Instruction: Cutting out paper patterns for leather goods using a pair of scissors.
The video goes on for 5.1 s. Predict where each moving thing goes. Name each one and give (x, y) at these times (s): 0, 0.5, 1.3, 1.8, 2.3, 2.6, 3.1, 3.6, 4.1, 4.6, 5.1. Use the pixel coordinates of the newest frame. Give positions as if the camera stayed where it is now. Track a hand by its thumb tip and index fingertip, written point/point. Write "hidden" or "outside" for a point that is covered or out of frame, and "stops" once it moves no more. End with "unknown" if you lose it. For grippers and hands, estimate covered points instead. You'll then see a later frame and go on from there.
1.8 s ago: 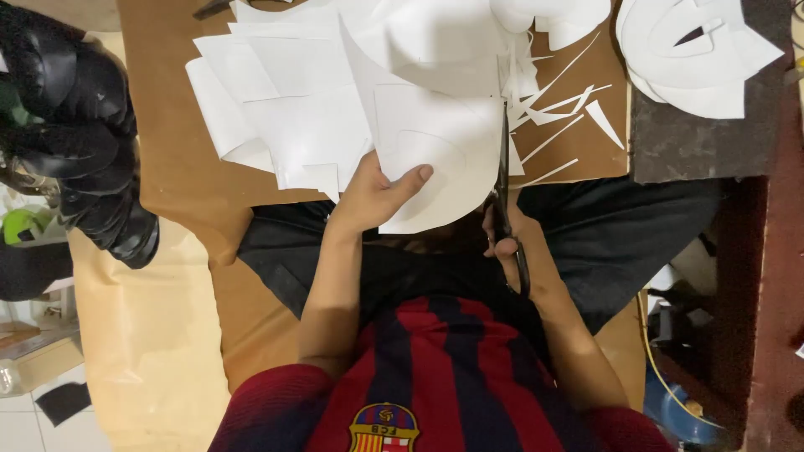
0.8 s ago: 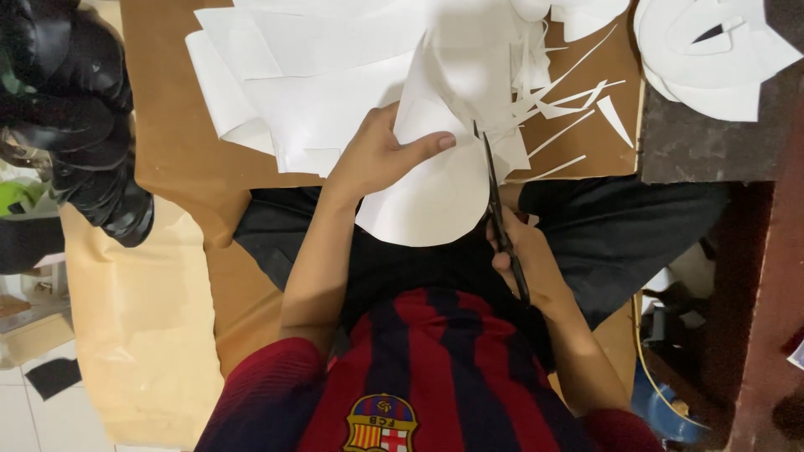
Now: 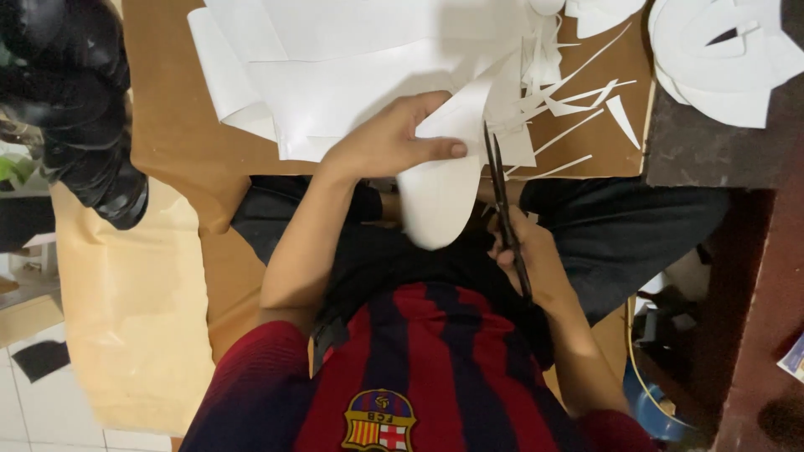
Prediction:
black scissors: (504, 211) (504, 197) (507, 205) (508, 205) (526, 188) (515, 200) (509, 203) stops
rounded white paper pattern piece: (446, 169) (443, 196) (442, 199) (437, 203) (479, 83) (424, 65) (437, 77) (441, 81) stops
left hand: (461, 147)/(465, 130) (481, 159)/(483, 137) (467, 133)/(473, 155) (461, 132)/(474, 154) (460, 124)/(458, 100) (476, 129)/(438, 86) (488, 151)/(475, 128) (490, 151)/(478, 138) stops
right hand: (496, 208)/(497, 239) (478, 242)/(482, 215) (485, 252)/(486, 210) (494, 243)/(516, 252) (506, 221)/(516, 240) (511, 257)/(497, 238) (498, 273)/(486, 214) (501, 247)/(476, 225) (480, 261)/(484, 234) (469, 222)/(482, 231) (498, 278)/(490, 243)

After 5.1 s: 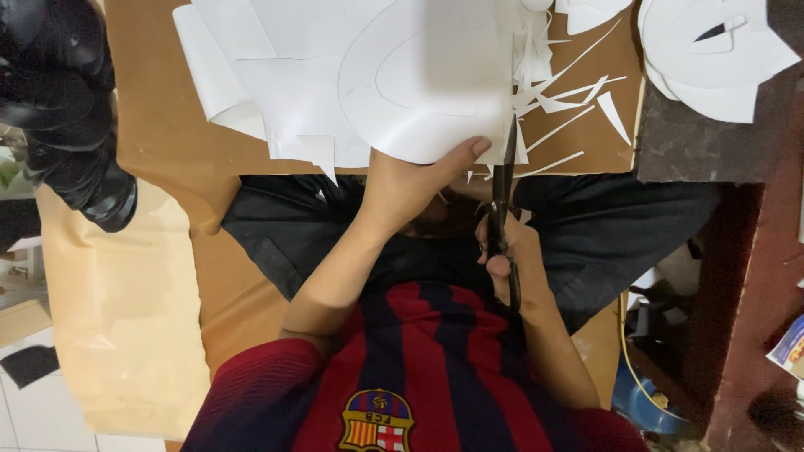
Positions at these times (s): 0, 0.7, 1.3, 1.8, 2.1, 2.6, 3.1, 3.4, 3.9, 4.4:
black scissors: (500, 203) (500, 207) (503, 208) (509, 212) (510, 213) (509, 210) (524, 202) (525, 198) (538, 191) (537, 190)
rounded white paper pattern piece: (427, 78) (424, 76) (425, 69) (451, 82) (460, 86) (451, 83) (480, 116) (479, 115) (489, 142) (489, 139)
left hand: (481, 148)/(468, 135) (469, 142)/(459, 127) (470, 144)/(460, 121) (478, 154)/(448, 95) (480, 159)/(455, 109) (472, 159)/(446, 108) (468, 163)/(458, 123) (469, 163)/(462, 127) (480, 183)/(478, 144) (476, 182)/(478, 148)
right hand: (489, 274)/(480, 238) (490, 279)/(475, 231) (490, 265)/(485, 252) (496, 273)/(488, 240) (500, 274)/(488, 240) (487, 263)/(491, 249) (489, 244)/(487, 230) (504, 228)/(491, 240) (515, 248)/(511, 171) (507, 234)/(495, 198)

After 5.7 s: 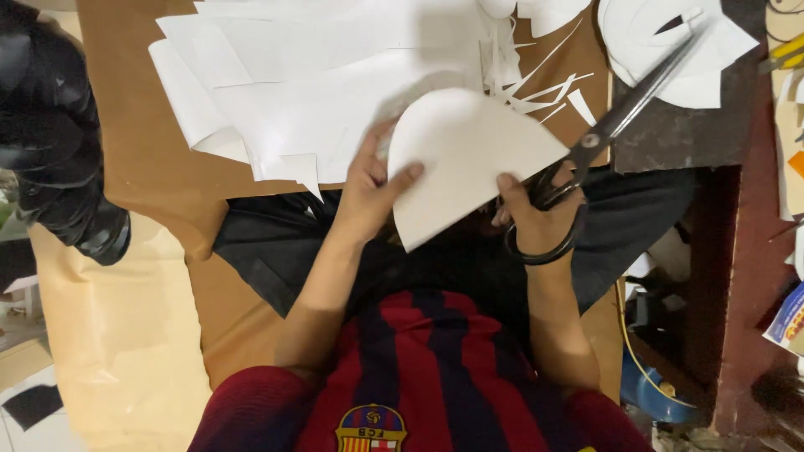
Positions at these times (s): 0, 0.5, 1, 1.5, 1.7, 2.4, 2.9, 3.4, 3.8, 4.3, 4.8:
black scissors: (590, 144) (493, 194) (468, 212) (471, 212) (471, 212) (474, 223) (475, 216) (474, 215) (477, 214) (474, 230) (476, 231)
rounded white paper pattern piece: (465, 157) (437, 60) (458, 62) (456, 63) (461, 62) (493, 134) (507, 139) (509, 143) (501, 135) (459, 148) (474, 153)
left hand: (417, 166)/(397, 117) (430, 125)/(409, 79) (445, 143)/(427, 89) (451, 147)/(430, 90) (452, 146)/(431, 87) (438, 143)/(446, 95) (457, 177)/(462, 118) (458, 179)/(460, 120) (457, 175)/(455, 124) (424, 192)/(468, 135) (436, 205)/(473, 136)
right hand: (495, 173)/(512, 191) (479, 244)/(465, 213) (457, 274)/(456, 242) (461, 276)/(463, 248) (454, 270)/(468, 256) (483, 273)/(472, 266) (495, 280)/(447, 239) (492, 279)/(455, 245) (473, 267)/(461, 249) (471, 263)/(471, 266) (520, 288)/(468, 269)

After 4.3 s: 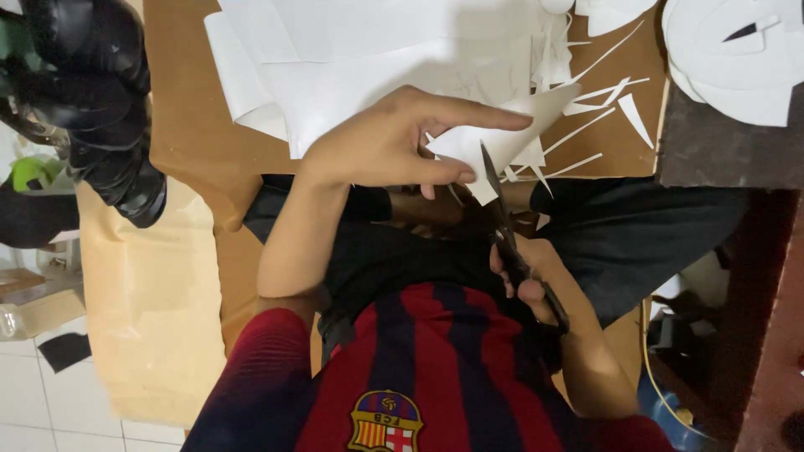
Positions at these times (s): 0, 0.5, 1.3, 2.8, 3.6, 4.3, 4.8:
black scissors: (504, 229) (508, 229) (519, 226) (525, 207) (523, 213) stops
rounded white paper pattern piece: (502, 141) (516, 148) (532, 111) (549, 136) (529, 144) (512, 165) (518, 166)
left hand: (461, 184)/(514, 128) (470, 198)/(518, 130) (491, 181)/(500, 103) (495, 182)/(508, 103) (480, 183)/(487, 115) (498, 181)/(522, 109) (487, 155)/(492, 108)
right hand: (498, 262)/(496, 265) (552, 289)/(495, 267) (536, 284)/(493, 265) (505, 276)/(490, 251) (483, 270)/(488, 275) (522, 296)/(490, 242) (531, 296)/(491, 241)

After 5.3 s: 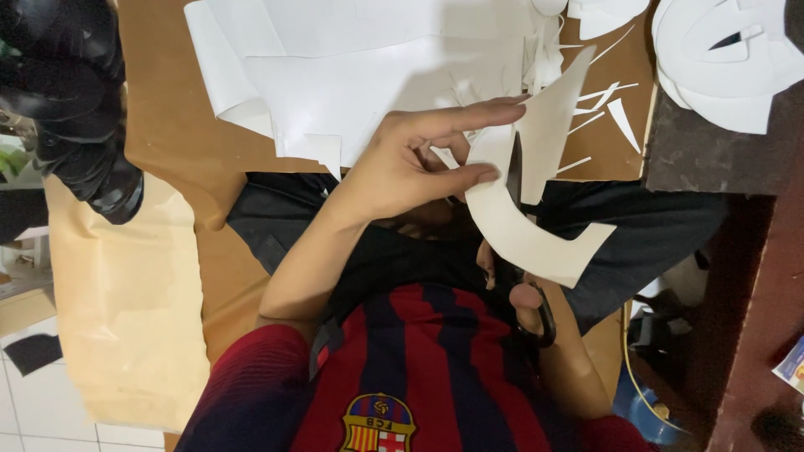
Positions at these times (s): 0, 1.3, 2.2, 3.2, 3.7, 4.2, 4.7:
black scissors: (520, 216) (513, 245) (513, 242) (509, 242) (505, 243) (515, 215) (514, 214)
rounded white paper pattern piece: (530, 163) (537, 147) (542, 134) (529, 132) (506, 131) (519, 151) (499, 150)
left hand: (490, 181)/(513, 120) (486, 184)/(488, 125) (495, 198)/(496, 114) (492, 194)/(488, 118) (467, 162)/(460, 128) (485, 188)/(479, 112) (481, 189)/(474, 111)
right hand: (535, 300)/(500, 222) (542, 296)/(484, 227) (541, 298)/(493, 203) (532, 295)/(493, 205) (521, 293)/(488, 278) (520, 282)/(492, 208) (508, 288)/(491, 212)

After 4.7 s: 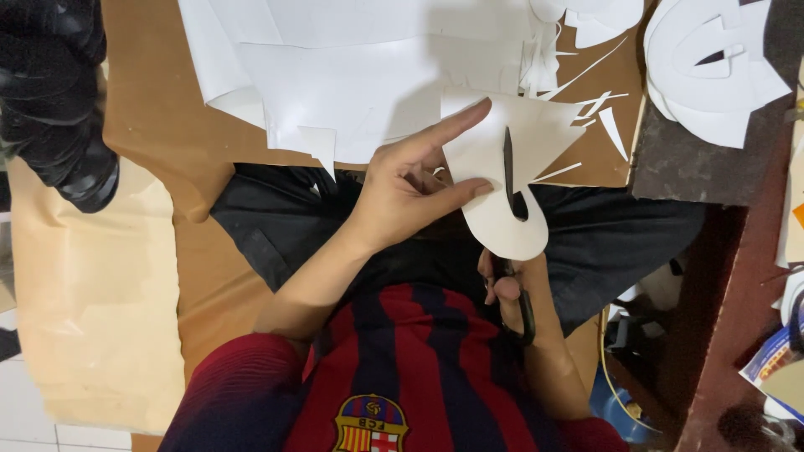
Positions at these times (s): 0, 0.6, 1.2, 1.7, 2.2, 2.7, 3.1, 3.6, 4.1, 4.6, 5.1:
black scissors: (514, 220) (514, 219) (517, 227) (517, 224) (504, 241) (502, 245) (506, 237) (504, 234) (502, 247) (524, 223) (528, 214)
rounded white paper pattern piece: (505, 157) (511, 175) (508, 190) (507, 193) (531, 164) (523, 170) (534, 154) (538, 150) (519, 183) (504, 195) (502, 173)
left hand: (485, 194)/(483, 118) (487, 159)/(487, 125) (494, 166)/(491, 141) (487, 168)/(474, 153) (482, 194)/(477, 117) (477, 183)/(499, 138) (495, 186)/(500, 123) (503, 186)/(502, 120) (475, 181)/(505, 136) (465, 166)/(506, 144) (471, 145)/(506, 117)
right hand: (509, 293)/(488, 218) (522, 282)/(485, 224) (520, 288)/(508, 220) (526, 292)/(497, 222) (526, 287)/(486, 277) (532, 290)/(491, 286) (532, 286)/(485, 282) (492, 276)/(484, 273) (527, 292)/(481, 269) (541, 287)/(511, 222) (521, 255)/(531, 249)

